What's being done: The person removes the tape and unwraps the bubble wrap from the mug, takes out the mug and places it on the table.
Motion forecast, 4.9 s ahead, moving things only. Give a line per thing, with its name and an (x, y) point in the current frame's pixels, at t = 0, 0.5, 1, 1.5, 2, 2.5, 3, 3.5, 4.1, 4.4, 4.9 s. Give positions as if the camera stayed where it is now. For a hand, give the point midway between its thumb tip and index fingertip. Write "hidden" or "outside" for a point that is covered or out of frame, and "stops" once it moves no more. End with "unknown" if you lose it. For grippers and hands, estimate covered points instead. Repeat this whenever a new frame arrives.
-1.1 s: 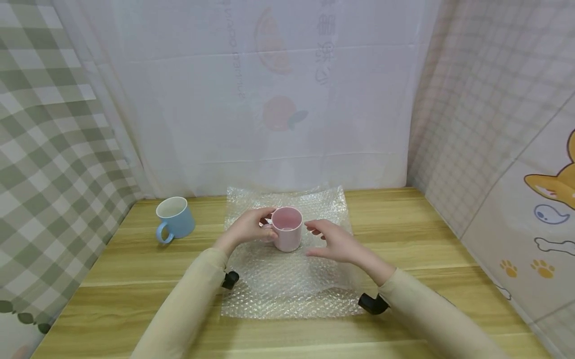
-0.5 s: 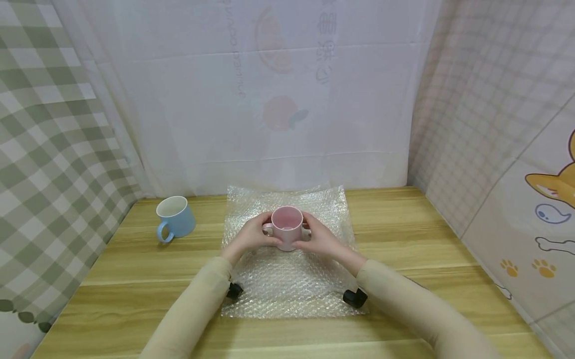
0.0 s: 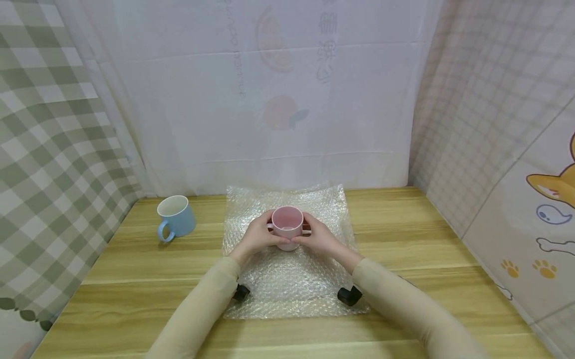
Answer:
pink mug: (287, 227) (286, 221) (283, 207) (277, 206) (265, 209) (246, 207) (223, 206) (209, 208) (207, 215) stops
clear bubble wrap sheet: (287, 253) (287, 253) (287, 253) (287, 253) (287, 253) (287, 253) (287, 253) (289, 243) (293, 241) stops
left hand: (291, 229) (292, 222) (290, 208) (283, 206) (271, 209) (252, 206) (229, 206) (214, 207) (211, 214) stops
right hand: (298, 229) (298, 223) (295, 210) (288, 208) (276, 210) (271, 208) (279, 229) (293, 246) (296, 245) unknown

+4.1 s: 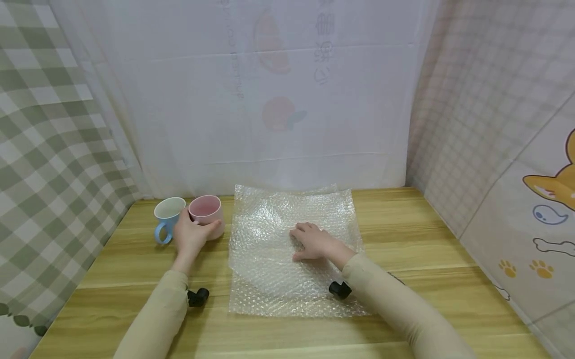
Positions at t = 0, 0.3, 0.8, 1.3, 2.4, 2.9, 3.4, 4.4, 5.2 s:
clear bubble wrap sheet: (294, 242) (294, 242) (294, 242) (294, 242) (294, 242) (296, 241) (298, 239) (311, 201) (296, 208)
left hand: (210, 216) (212, 218) (212, 217) (212, 214) (208, 223) (234, 247) (240, 256) (250, 241) (255, 227)

